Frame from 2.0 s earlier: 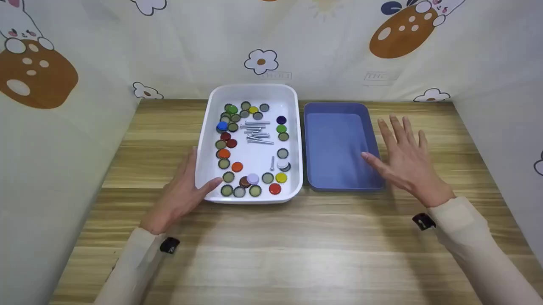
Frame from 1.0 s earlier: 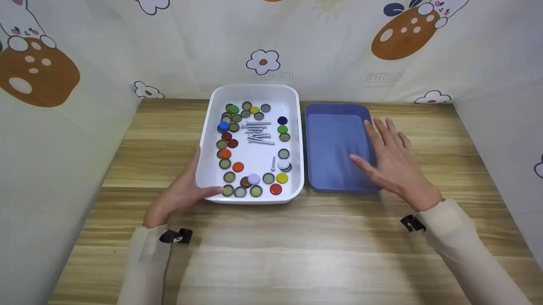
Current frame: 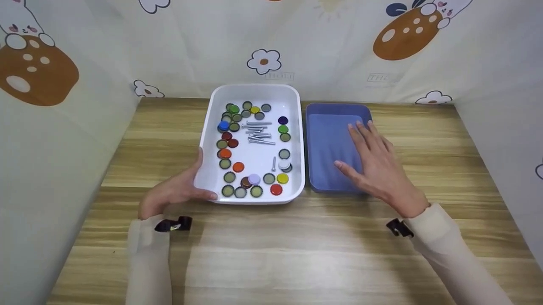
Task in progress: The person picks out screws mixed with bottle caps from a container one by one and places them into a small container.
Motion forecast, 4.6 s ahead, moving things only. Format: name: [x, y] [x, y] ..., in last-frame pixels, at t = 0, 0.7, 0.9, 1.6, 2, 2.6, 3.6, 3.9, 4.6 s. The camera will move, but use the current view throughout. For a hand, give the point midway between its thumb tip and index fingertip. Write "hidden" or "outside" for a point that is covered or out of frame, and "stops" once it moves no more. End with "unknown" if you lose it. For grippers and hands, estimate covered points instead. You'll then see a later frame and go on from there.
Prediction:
right hand: [340, 147] [322, 153] [319, 154] [308, 153] [304, 151] [296, 150] [281, 151] [278, 151] [274, 157]

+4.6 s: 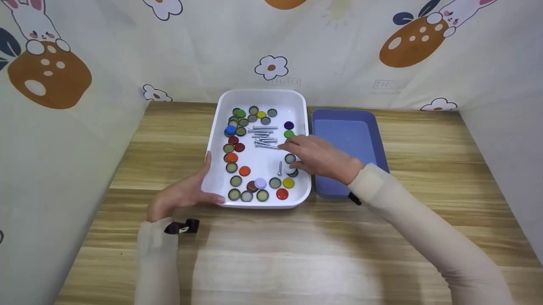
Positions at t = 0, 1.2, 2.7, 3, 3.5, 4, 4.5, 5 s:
right hand: [281, 161] [280, 164] [273, 162] [270, 163] [270, 164] [271, 169] [275, 167] [278, 169]

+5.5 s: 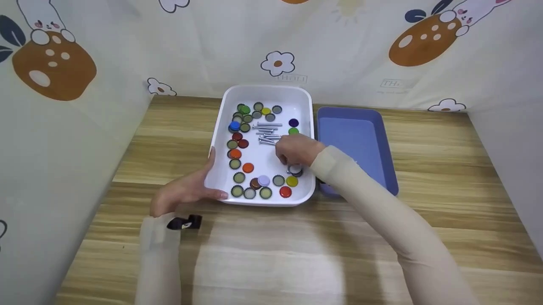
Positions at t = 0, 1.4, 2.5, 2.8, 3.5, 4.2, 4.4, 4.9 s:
short silver screw: [288, 168] [278, 160] [286, 140] [292, 135] [307, 128] [318, 123] [320, 122] [327, 120]
right hand: [284, 165] [279, 158] [284, 140] [292, 137] [307, 129] [318, 125] [320, 125] [328, 122]

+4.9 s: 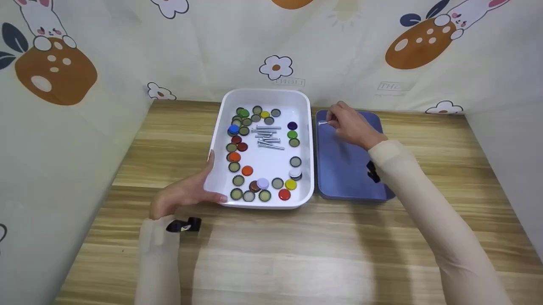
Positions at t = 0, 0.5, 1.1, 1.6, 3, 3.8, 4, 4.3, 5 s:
short silver screw: [325, 123] [329, 123] [334, 124] [336, 125] [339, 131] [338, 130] [338, 128] [339, 123] [339, 123]
right hand: [326, 125] [331, 125] [336, 126] [339, 127] [339, 132] [340, 133] [340, 132] [343, 132] [344, 129]

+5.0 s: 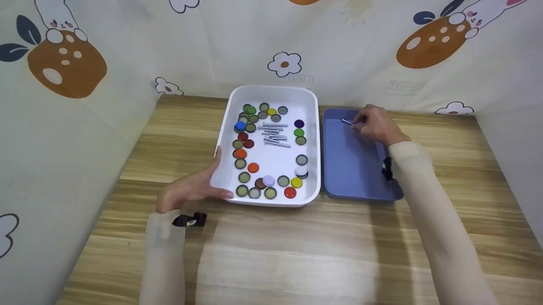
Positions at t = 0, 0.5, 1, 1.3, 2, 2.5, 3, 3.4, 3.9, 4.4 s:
right hand: [351, 128] [346, 125] [339, 120] [336, 119] [325, 121] [319, 127] [316, 130] [311, 134] [300, 134] [291, 138]

